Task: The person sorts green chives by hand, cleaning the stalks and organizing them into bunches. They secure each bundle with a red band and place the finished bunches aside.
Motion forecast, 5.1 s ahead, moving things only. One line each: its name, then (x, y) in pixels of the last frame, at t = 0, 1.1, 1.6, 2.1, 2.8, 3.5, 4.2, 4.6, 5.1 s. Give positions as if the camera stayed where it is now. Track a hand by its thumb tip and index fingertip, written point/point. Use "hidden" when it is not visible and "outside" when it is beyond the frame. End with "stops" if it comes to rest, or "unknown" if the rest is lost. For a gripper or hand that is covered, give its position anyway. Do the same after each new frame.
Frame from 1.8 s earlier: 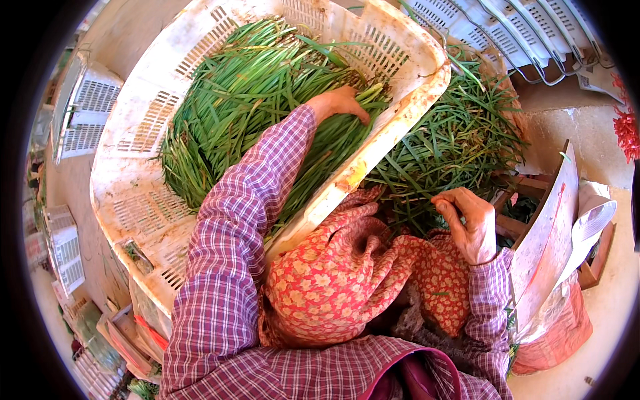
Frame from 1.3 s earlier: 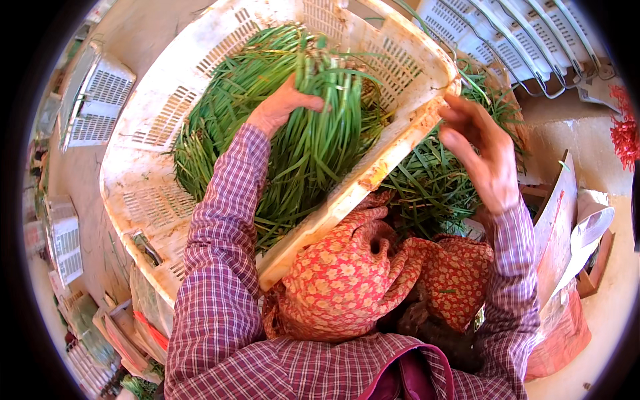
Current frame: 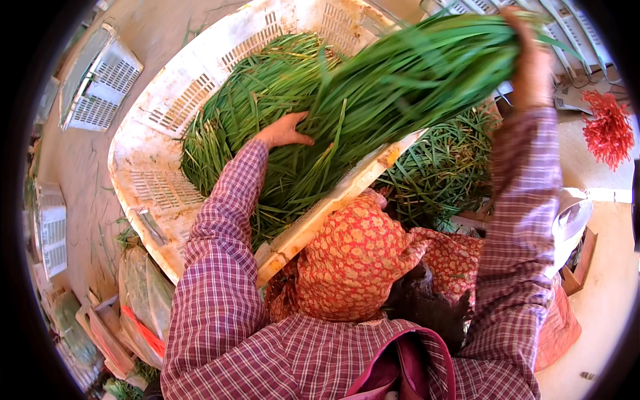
bunch of green chives: (415, 80) (552, 220) (522, 208) (597, 204) (581, 166) (548, 168) (440, 163) (401, 210) (395, 205)
left hand: (313, 144)/(308, 112) (526, 215)/(506, 171) (494, 210)/(498, 205) (556, 211)/(607, 164) (506, 187)/(535, 128) (436, 167)/(550, 114) (334, 179)/(436, 132) (314, 228)/(395, 200) (312, 231)/(368, 203)

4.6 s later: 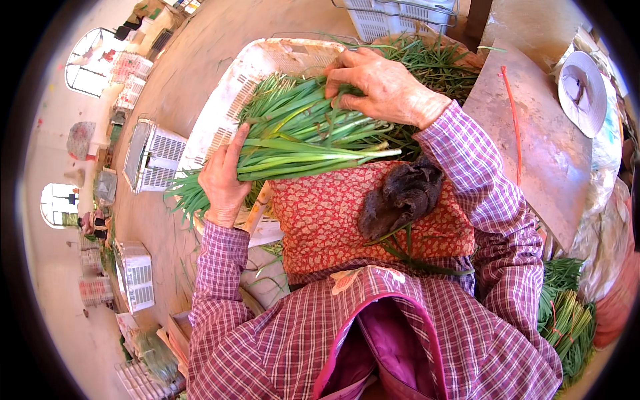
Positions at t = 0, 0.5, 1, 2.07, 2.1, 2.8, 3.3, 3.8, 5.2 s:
bunch of green chives: (290, 135) (299, 137) (273, 149) (292, 143) (293, 143) (295, 143) (290, 141) (287, 144) (273, 111)
left hand: (248, 164)/(245, 125) (258, 172)/(254, 136) (256, 174)/(254, 137) (255, 176)/(252, 139) (256, 176)/(252, 139) (258, 175)/(252, 138) (258, 175)/(252, 138) (260, 177)/(252, 139) (244, 171)/(244, 146)
right hand: (342, 97)/(333, 82) (435, 41)/(437, 34) (296, 153)/(288, 132) (362, 90)/(364, 86) (379, 81)/(380, 78) (398, 89)/(406, 93) (334, 135)/(344, 123) (341, 109)/(343, 104) (369, 73)/(379, 62)

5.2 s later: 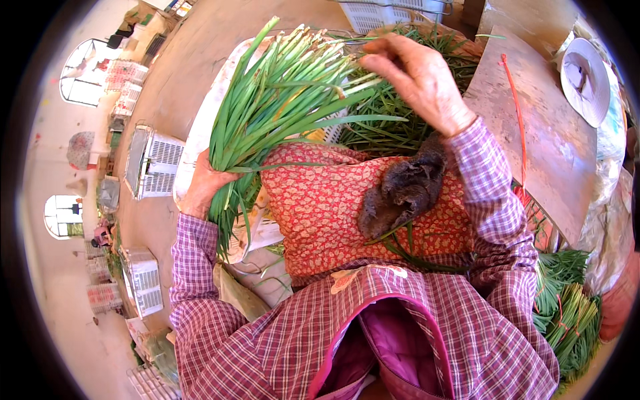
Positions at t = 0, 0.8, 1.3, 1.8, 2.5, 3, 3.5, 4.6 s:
bunch of green chives: (268, 110) (273, 130) (274, 131) (277, 131) (272, 134) (258, 132) (257, 141) (266, 149)
left hand: (241, 174)/(239, 147) (259, 195)/(252, 166) (261, 196)/(252, 165) (265, 198)/(252, 164) (268, 197)/(254, 161) (248, 198)/(242, 165) (240, 216)/(247, 188) (256, 220)/(253, 189)
right hand: (365, 66)/(375, 55) (381, 57)/(381, 46) (343, 87)/(341, 82) (417, 50)/(418, 40) (307, 85)/(319, 84) (396, 62)/(402, 29) (344, 91)/(340, 73) (313, 76)/(291, 57)

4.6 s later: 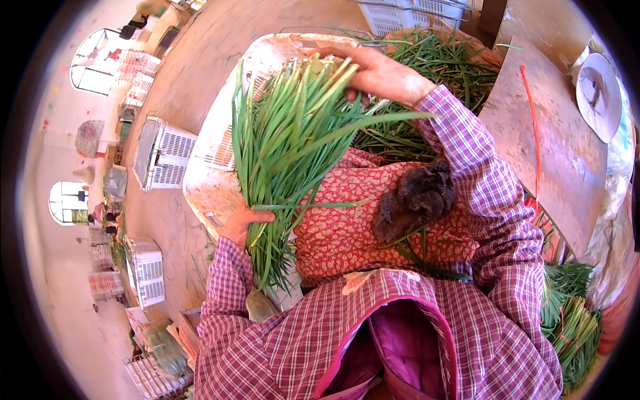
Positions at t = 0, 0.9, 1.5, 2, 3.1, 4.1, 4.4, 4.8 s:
left hand: (270, 218)/(268, 188) (281, 217)/(278, 183) (282, 217)/(278, 185) (269, 214)/(277, 189) (265, 215)/(277, 195) (265, 219)/(275, 197) (267, 219)/(273, 199) (264, 220)/(272, 204)
right hand: (337, 78)/(315, 57) (465, 15)/(471, 8) (352, 75)/(369, 76) (400, 89)/(402, 67) (347, 93)/(363, 92) (374, 64)/(388, 48) (336, 78)/(342, 75) (392, 83)/(399, 67)

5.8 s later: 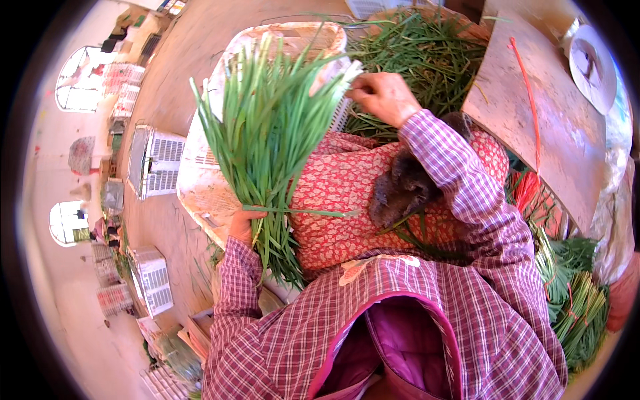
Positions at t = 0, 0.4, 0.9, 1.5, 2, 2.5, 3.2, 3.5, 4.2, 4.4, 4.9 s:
bunch of green chives: (265, 150) (269, 140) (270, 138) (273, 141) (268, 147) (267, 143) (267, 156) (274, 145) (335, 114) (378, 105) (407, 132)
left hand: (258, 215)/(266, 195) (269, 212)/(272, 189) (266, 209)/(274, 188) (266, 203)/(272, 192) (263, 200)/(270, 190) (265, 203)/(274, 193) (274, 197)/(273, 180) (273, 203)/(270, 180) (340, 179)/(297, 137) (400, 188)/(346, 120) (252, 216)/(278, 186)
right hand: (351, 94)/(352, 93) (401, 57)/(408, 50) (317, 61)/(309, 63) (429, 28)/(434, 15) (374, 167)/(361, 160) (456, 52)/(442, 52) (247, 77)/(233, 70) (389, 77)/(371, 71) (369, 68)/(341, 66) (411, 72)/(374, 68) (403, 97)/(383, 82)

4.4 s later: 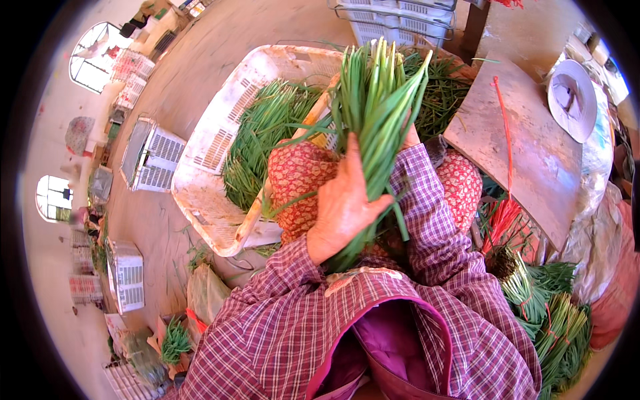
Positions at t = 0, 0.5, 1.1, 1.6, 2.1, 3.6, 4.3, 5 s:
bunch of green chives: (375, 130) (397, 154) (381, 152) (359, 161) (358, 170) (368, 172) stops
left hand: (387, 201)/(347, 138) (267, 197)/(290, 179) (297, 91)/(348, 86) (289, 97)/(351, 75) (290, 112)/(352, 81) (304, 114)/(355, 86) (304, 113)/(360, 93) (319, 113)/(356, 93)
right hand: (405, 104)/(374, 99) (397, 124)/(381, 111) (381, 130)/(366, 116) (378, 123)/(361, 109) (456, 114)/(399, 111) (425, 111)/(407, 105) (417, 107)/(407, 96) (403, 93)/(381, 85)

